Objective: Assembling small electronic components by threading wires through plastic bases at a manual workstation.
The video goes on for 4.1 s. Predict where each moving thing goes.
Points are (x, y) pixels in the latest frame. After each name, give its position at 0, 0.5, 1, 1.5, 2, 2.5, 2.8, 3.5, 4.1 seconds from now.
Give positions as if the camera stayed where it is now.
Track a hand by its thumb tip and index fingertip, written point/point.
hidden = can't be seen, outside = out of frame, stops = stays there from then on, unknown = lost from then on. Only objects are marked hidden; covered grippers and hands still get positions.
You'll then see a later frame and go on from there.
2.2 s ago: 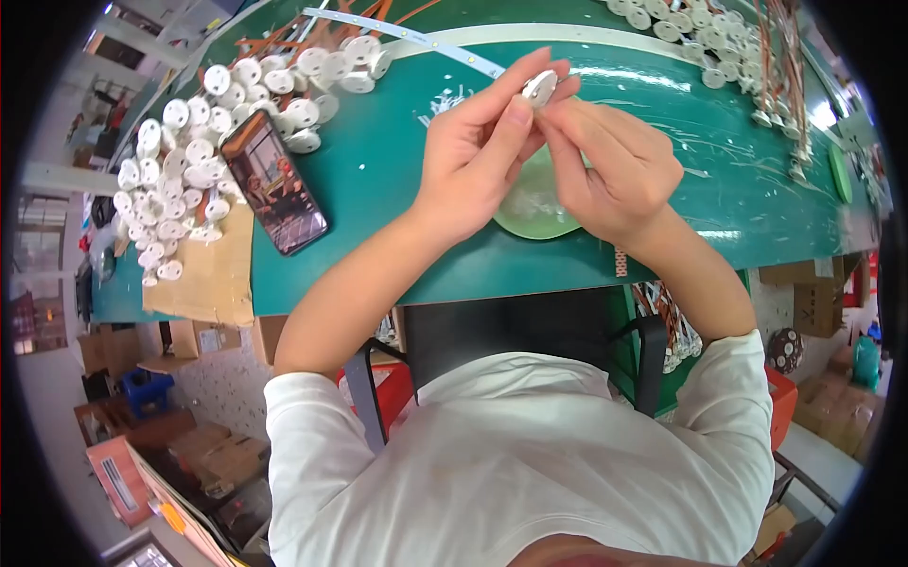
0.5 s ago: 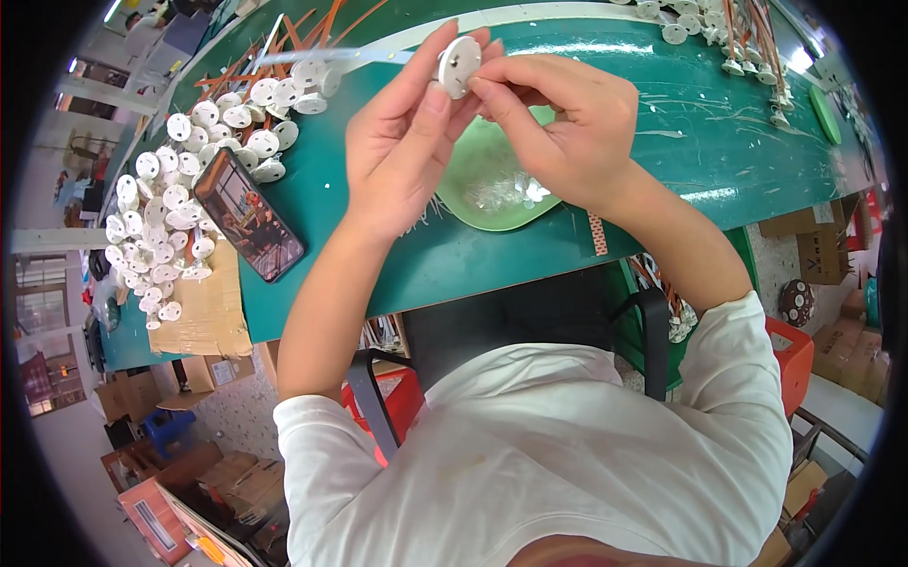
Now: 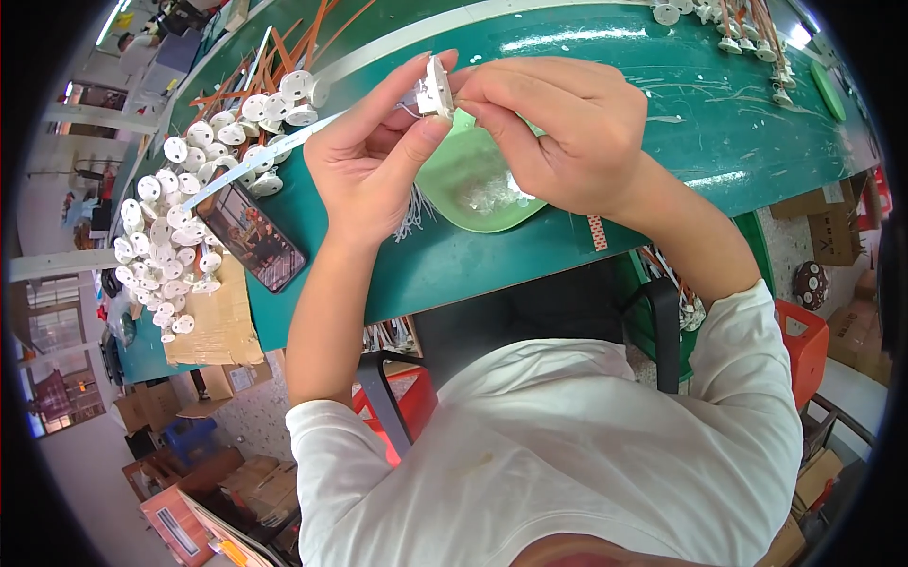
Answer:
LED strip with round white base: (433, 89) (420, 83) (237, 84) hidden hidden hidden hidden hidden hidden
LED strip with round white base: hidden hidden hidden (736, 24) (407, 45) (409, 112) (382, 101) (399, 108) (397, 110)
left hand: (440, 121)/(421, 53) (433, 112)/(410, 45) (245, 97)/(240, 68) (396, 89)/(387, 86) (471, 97)/outside (447, 112)/(439, 66) (418, 98)/(415, 65) (433, 103)/(432, 73) (438, 110)/(432, 77)
right hand: (478, 95)/(470, 85) (458, 97)/(449, 84) (472, 49)/(478, 44) (717, 29)/(722, 14) (441, 55)/(426, 30) (449, 99)/(431, 88) (469, 67)/(461, 56) (484, 166)/(482, 153) (494, 136)/(484, 128)

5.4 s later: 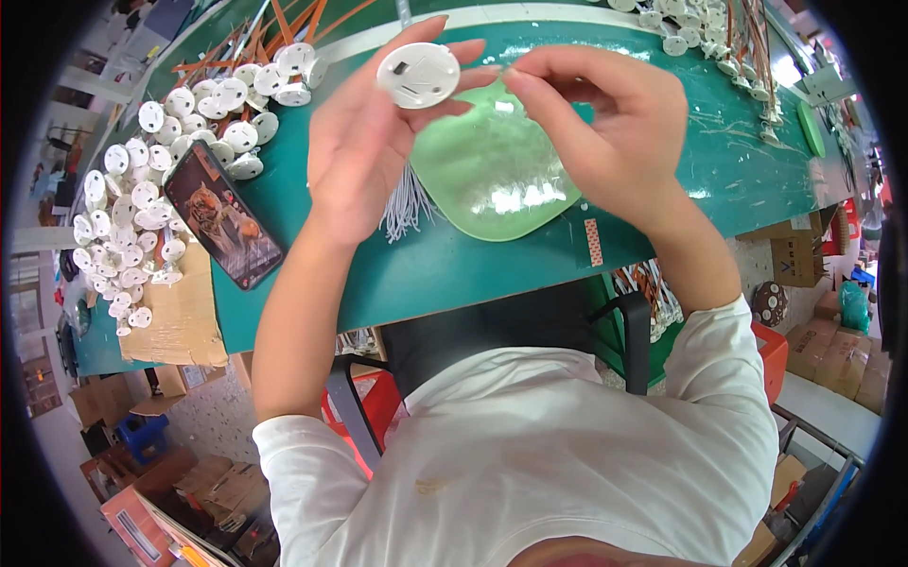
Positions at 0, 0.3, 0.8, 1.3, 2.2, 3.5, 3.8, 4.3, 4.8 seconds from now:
LED strip with round white base: (417, 74) (467, 71) (466, 80) (298, 17) (266, 58) stops
left hand: (412, 87)/(436, 29) (442, 95)/(461, 10) (467, 115)/(466, 39) (271, 5)/outside (601, 134)/(573, 139) (562, 130)/(555, 146) (574, 152)/(561, 153) (584, 172)/(563, 161) (585, 169)/(561, 156)
right hand: (515, 88)/(516, 72) (523, 105)/(527, 101) (509, 117)/(498, 96) (517, 43)/(519, 24) outside/(466, 10) (527, 5)/(438, 34) (524, 4)/(431, 38) (521, 7)/(432, 44) (524, 9)/(439, 47)

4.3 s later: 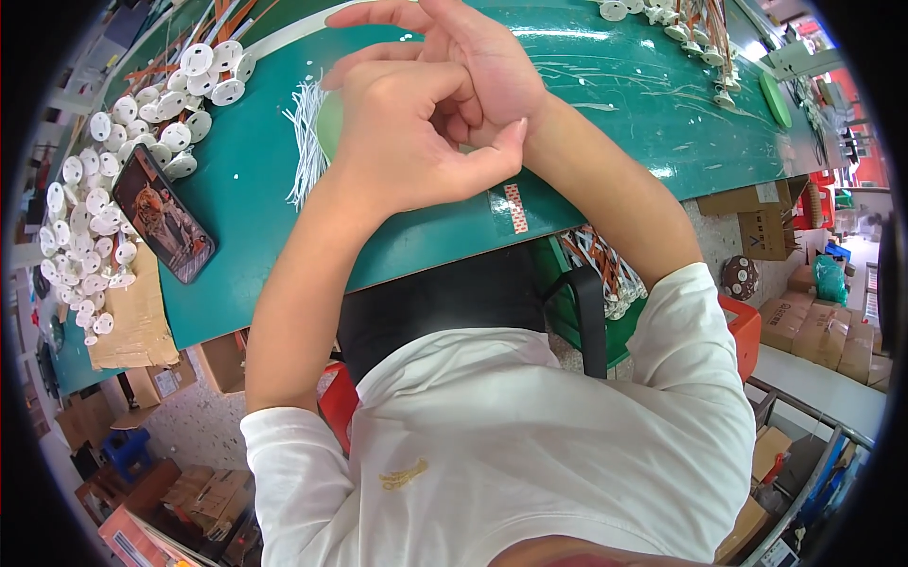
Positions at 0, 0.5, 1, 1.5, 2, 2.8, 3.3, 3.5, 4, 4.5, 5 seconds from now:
left hand: (491, 132)/(467, 123) (489, 128)/(461, 117) (467, 123)/(461, 125) (528, 91)/(533, 44) (550, 141)/(556, 78) (545, 145)/(544, 48) (578, 173)/(581, 99) (564, 211)/(547, 150) (523, 372)/(514, 233) (392, 107)/outside (504, 304)/(553, 259)
right hand: outside/(333, 26) outside/(341, 27) outside/(326, 38) outside outside outside outside/(416, 22) (403, 32)/(385, 60) (393, 79)/(380, 94) (441, 77)/(429, 57) (412, 79)/(421, 54)

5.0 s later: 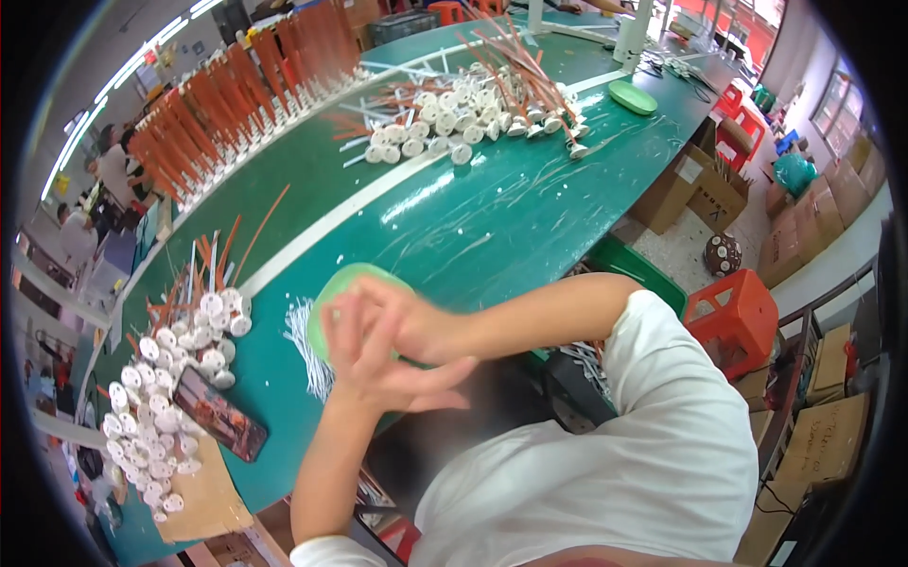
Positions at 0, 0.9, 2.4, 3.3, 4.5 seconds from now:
bunch of orange LED strips with white bases: (531, 85) (540, 94) (431, 150) (422, 154) (422, 154)
LED strip with round white base: hidden hidden hidden (325, 264) (399, 197)
left hand: (458, 405)/(448, 365) (352, 426)/(306, 416) (316, 395)/(288, 376) (316, 321)/(295, 295) (311, 311)/(297, 293)
right hand: (352, 298)/(352, 278) (523, 89)/(553, 77) (442, 122)/(457, 102) (328, 273)/(329, 255) (412, 201)/(397, 183)

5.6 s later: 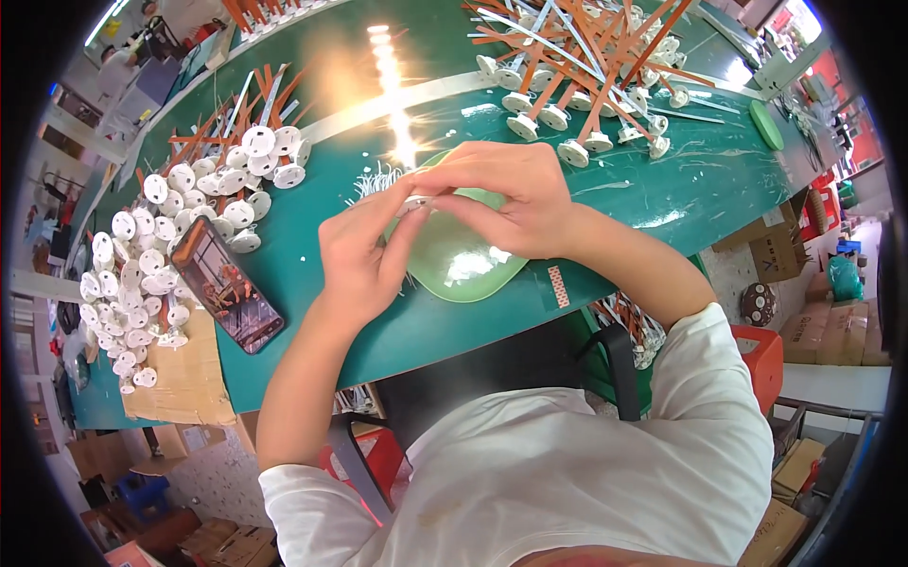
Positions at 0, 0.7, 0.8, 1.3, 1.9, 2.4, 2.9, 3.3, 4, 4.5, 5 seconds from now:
LED strip with round white base: (416, 203) (408, 208) (394, 201) (371, 190) (362, 170) (384, 177) (350, 197) (378, 191) (388, 191) (390, 161) (366, 168)
left hand: (418, 215)/(418, 167) (397, 213)/(402, 184) (388, 207)/(394, 180) (401, 213)/(378, 160) (401, 182)/(372, 140) (419, 192)/(391, 150) (383, 200)/(361, 165) (405, 200)/(384, 154) (408, 199)/(388, 162) (395, 163)/(395, 137) (411, 180)/(382, 137)
right hand: (441, 204)/(424, 183) (448, 197)/(434, 183) (454, 191)/(441, 177) (470, 221)/(459, 222) (450, 194)/(449, 187) (446, 189)/(442, 182) (423, 181)/(423, 172) (446, 195)/(448, 187) (441, 202)/(439, 194) (480, 238)/(462, 222) (464, 196)/(458, 194)

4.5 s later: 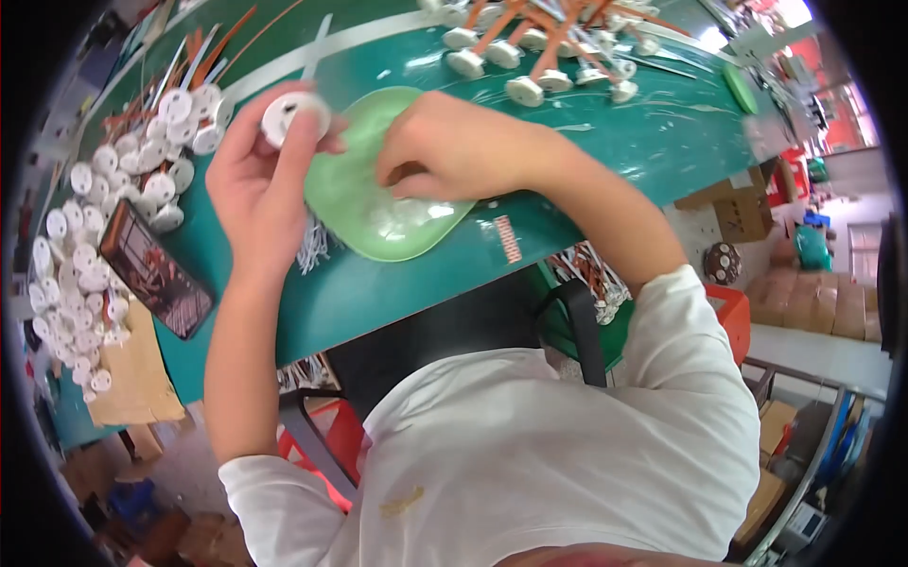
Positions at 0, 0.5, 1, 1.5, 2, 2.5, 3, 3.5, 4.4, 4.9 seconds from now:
LED strip with round white base: (295, 119) (267, 131) (292, 132) (350, 144) (408, 160) (339, 94) (118, 138) hidden hidden hidden
LED strip with round white base: hidden hidden hidden hidden hidden hidden hidden (600, 16) (314, 142) (231, 119)
left hand: (299, 121)/(302, 92) (318, 137)/(283, 93) (335, 145)/(306, 96) (322, 185)/(332, 108) (371, 211)/(391, 134) (309, 117)/(325, 63) (137, 139)/(136, 127) (294, 117)/(279, 102) (316, 149)/(314, 96) (229, 135)/(213, 100)
right hand: (408, 196)/(388, 180) (380, 149)/(375, 148) (379, 129)/(375, 122) (412, 157)/(410, 143) (436, 171)/(444, 169) (412, 136)/(404, 109) (394, 73)/(398, 63) (579, 33)/(579, 24) (406, 67)/(401, 56) (257, 130)/(284, 103)

